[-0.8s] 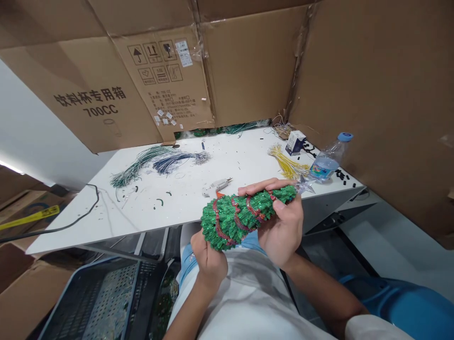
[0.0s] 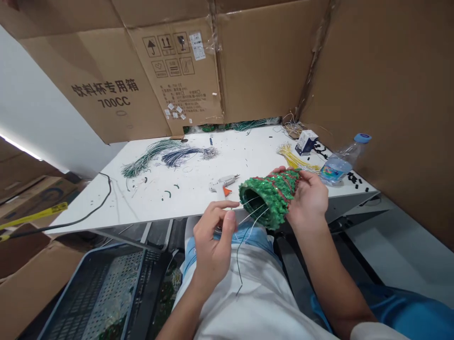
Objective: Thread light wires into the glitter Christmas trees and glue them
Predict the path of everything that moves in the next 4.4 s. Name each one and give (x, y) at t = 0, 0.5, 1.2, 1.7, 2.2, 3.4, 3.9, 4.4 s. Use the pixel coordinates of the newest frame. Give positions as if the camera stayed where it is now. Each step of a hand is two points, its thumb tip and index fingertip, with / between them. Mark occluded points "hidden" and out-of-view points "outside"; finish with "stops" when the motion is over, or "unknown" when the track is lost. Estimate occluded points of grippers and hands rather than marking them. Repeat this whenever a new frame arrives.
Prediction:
green glitter Christmas tree: (272, 195) (276, 193) (277, 194) (274, 194) (268, 198) (280, 205) (281, 196) (276, 190)
thin white and green light wires: (250, 223) (243, 219) (252, 212) (256, 220) hidden hidden (254, 225) (251, 217)
left hand: (231, 212)/(238, 229) (227, 209)/(230, 212) (243, 216)/(246, 218) (239, 224)/(242, 240) (242, 223)/(245, 247) (234, 225)/(241, 245) (234, 216)/(243, 231) (235, 222)/(240, 231)
right hand: (299, 172)/(293, 169) (303, 169)/(295, 165) (304, 169)/(298, 166) (303, 169)/(297, 166) (312, 172)/(299, 169) (313, 206)/(324, 195) (316, 171)/(310, 168) (309, 170)/(307, 168)

